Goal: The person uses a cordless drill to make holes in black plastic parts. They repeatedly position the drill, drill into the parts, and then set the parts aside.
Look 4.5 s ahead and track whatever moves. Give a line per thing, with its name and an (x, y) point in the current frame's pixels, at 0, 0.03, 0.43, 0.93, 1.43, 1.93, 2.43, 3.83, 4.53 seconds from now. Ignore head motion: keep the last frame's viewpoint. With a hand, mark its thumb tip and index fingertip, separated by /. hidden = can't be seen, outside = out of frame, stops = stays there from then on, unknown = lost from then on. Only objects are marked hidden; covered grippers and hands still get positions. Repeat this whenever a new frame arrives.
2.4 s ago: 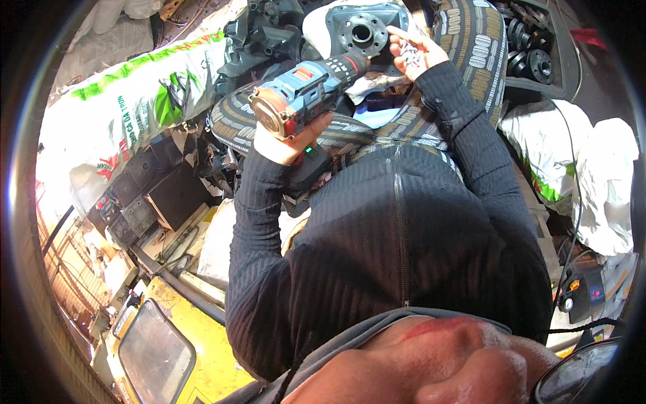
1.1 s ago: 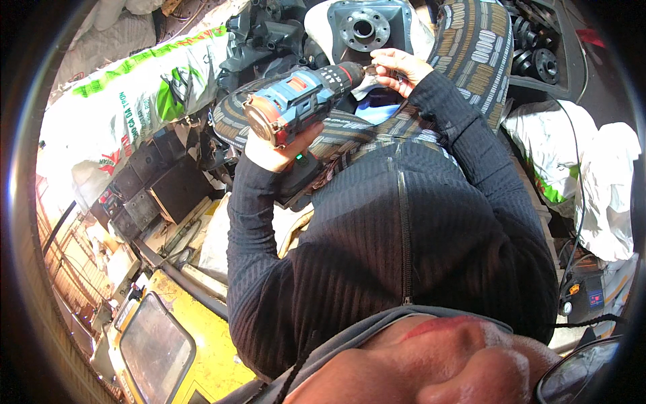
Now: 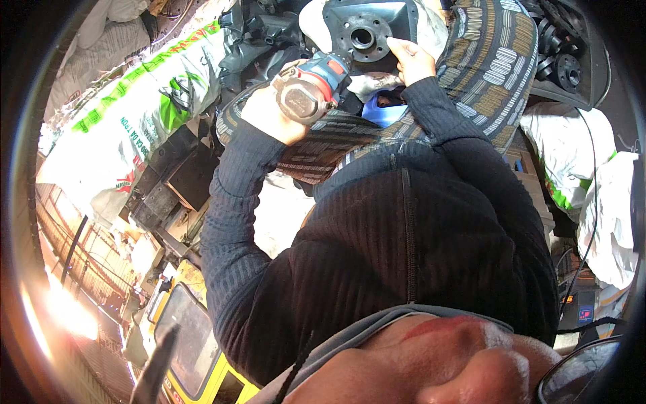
blue and red cordless drill: (313, 87) (312, 88) (311, 87) (316, 97) (330, 123) (307, 120) (319, 118) (330, 76) (338, 75)
left hand: (308, 114)/(296, 93) (309, 112)/(297, 89) (303, 110)/(293, 85) (329, 124)/(318, 95) (346, 153)/(330, 118) (334, 147)/(321, 119) (339, 147)/(328, 115) (331, 109)/(315, 77) (336, 101)/(327, 64)

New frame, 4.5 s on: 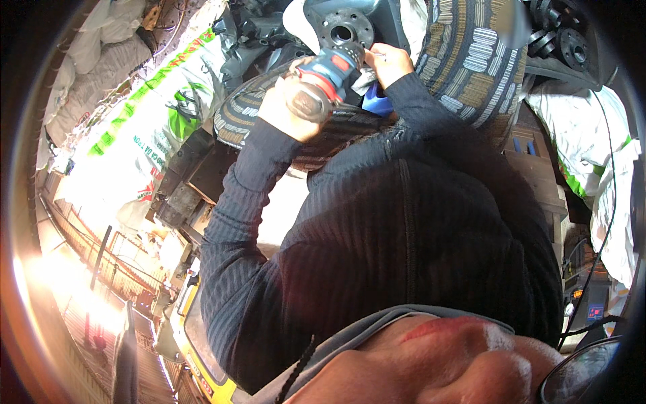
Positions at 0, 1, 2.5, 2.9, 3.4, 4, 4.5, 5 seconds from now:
blue and red cordless drill: (323, 81) (331, 110) (297, 50) (298, 45) (307, 49) (338, 150) stops
handful of small silver screws: hidden (393, 79) hidden (384, 44) (384, 47) hidden hidden hidden
black plastic horn with flange: (348, 27) (345, 26) (355, 22) (359, 19) (358, 21) (347, 28) (226, 26) outside
left hand: (325, 106)/(310, 72) (340, 146)/(328, 120) (305, 81)/(293, 57) (300, 83)/(296, 63) (308, 72)/(303, 45) (334, 176)/(316, 138) (229, 55)/(221, 47) (230, 22)/(221, 26)
right hand: (359, 51)/(368, 57) (393, 40)/(362, 58) (366, 36)/(370, 34) (363, 40)/(365, 39) (363, 41)/(366, 44) (370, 24)/(373, 22) outside outside

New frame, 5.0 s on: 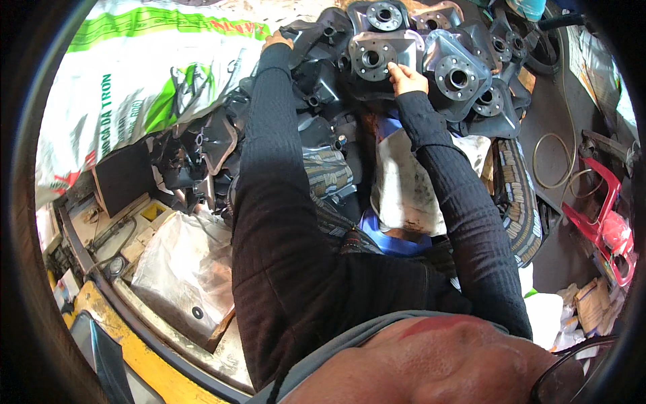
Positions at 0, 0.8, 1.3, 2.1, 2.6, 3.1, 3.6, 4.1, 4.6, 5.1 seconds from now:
blue and red cordless drill: (344, 269) (344, 269) (344, 269) (344, 269) (344, 269) (344, 269) (346, 266) (371, 280) (379, 270) (368, 275)
handful of small silver screws: hidden (510, 202) hidden hidden hidden (459, 237) (453, 237) (451, 242) (443, 250) (439, 252)
black plastic square horn: (303, 38) (431, 151) (451, 219) (449, 233) (433, 202) (431, 195) (450, 228) stops
black round flange with holes: hidden hidden hidden (569, 232) (441, 198) (444, 191) (451, 217) stops
left hand: (289, 40)/(275, 33) (410, 134)/(406, 116) (424, 205)/(422, 193) (427, 204)/(425, 193) (425, 182)/(421, 161) (433, 171)/(431, 149) (334, 288)/(334, 262) (369, 311)/(372, 291) (380, 299)/(386, 277) (371, 304)/(374, 286)
right hand: (386, 67)/(390, 69) (516, 194)/(514, 173) (544, 239)/(545, 231) (562, 244)/(569, 242) (469, 227)/(471, 213) (470, 230)/(463, 211) (467, 230)/(456, 208) (468, 235)/(450, 214) (458, 239)/(436, 224) (438, 242)/(430, 230)

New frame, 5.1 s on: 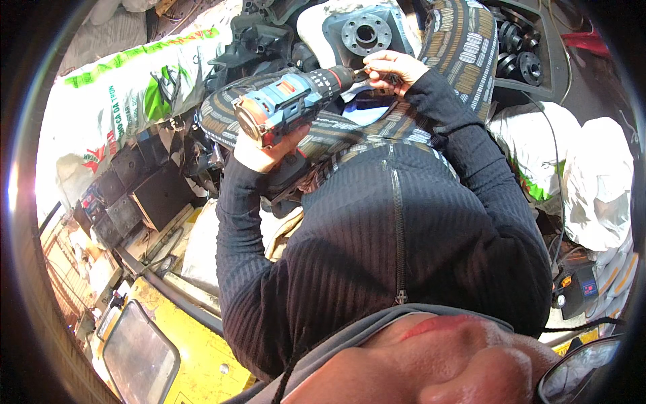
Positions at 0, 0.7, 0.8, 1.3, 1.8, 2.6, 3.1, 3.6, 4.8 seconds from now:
blue and red cordless drill: (288, 103) (277, 66) (280, 52) (299, 38) (300, 27) (302, 24) (301, 22) (312, 23) (324, 83)
handful of small silver screws: (392, 78) (394, 84) hidden hidden hidden hidden hidden hidden (402, 69)
left hand: (305, 132)/(301, 112) (299, 89)/(290, 70) (298, 80)/(285, 62) (296, 56)/(294, 39) (304, 58)/(302, 28) (305, 54)/(300, 25) (303, 46)/(301, 25) (311, 54)/(304, 28) (340, 115)/(332, 82)
right hand: (372, 62)/(364, 61) (388, 58)/(381, 64) (391, 52)/(388, 62) (380, 37)/(381, 41) (371, 33)/(372, 37) (373, 31)/(374, 36) (374, 38)/(379, 42) (377, 45)/(382, 49) (403, 46)/(389, 39)

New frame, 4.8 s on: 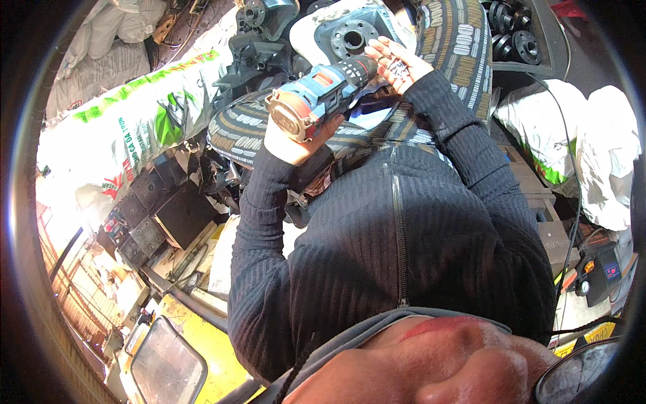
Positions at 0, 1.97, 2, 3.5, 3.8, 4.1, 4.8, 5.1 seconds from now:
blue and red cordless drill: (316, 96) (338, 59) (338, 60) (316, 114) (309, 116) (324, 119) (306, 77) (313, 76)
handful of small silver screws: (397, 69) hidden hidden (382, 79) (379, 79) (375, 79) hidden hidden
black round flange with holes: (354, 39) (345, 50) (346, 50) (352, 37) (352, 37) (352, 37) (352, 42) (352, 45)
left hand: (338, 124)/(327, 93) (338, 83)/(331, 63) (338, 82)/(331, 61) (332, 140)/(316, 105) (328, 133)/(318, 107) (337, 143)/(314, 93) (308, 99)/(300, 78) (307, 104)/(301, 78)
right hand: (393, 45)/(379, 40) (363, 70)/(363, 71) (363, 69)/(363, 71) (376, 58)/(362, 61) (368, 58)/(354, 62) (364, 61)/(352, 65) (380, 50)/(372, 53) (374, 54)/(369, 62)

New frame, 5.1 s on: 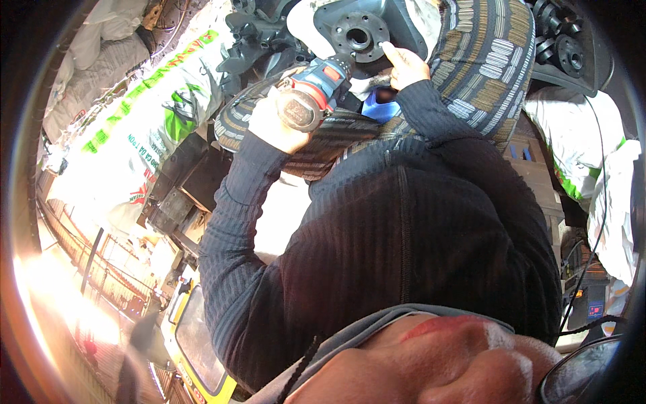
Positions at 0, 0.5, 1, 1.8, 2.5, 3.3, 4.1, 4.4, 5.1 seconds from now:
blue and red cordless drill: (314, 90) (313, 84) (312, 129) (293, 134) (302, 122) (296, 75) (315, 41) (317, 43) (335, 162)
black plastic square horn: (364, 34) (363, 31) (363, 31) (363, 31) (363, 31) (366, 29) (373, 24) (370, 23) (363, 28)
left hand: (310, 122)/(301, 93) (327, 112)/(313, 90) (337, 157)/(320, 126) (319, 161)/(305, 129) (323, 149)/(310, 121) (308, 103)/(296, 76) (316, 68)/(311, 44) (315, 67)/(316, 34) (338, 177)/(321, 142)
right hand: (385, 46)/(381, 52) (385, 41)/(382, 46) (390, 70)/(373, 61) (380, 71)/(368, 71) (377, 55)/(372, 52) (388, 46)/(379, 42) (384, 46)/(375, 52) (383, 44)/(373, 53) (397, 19)/(385, 23)

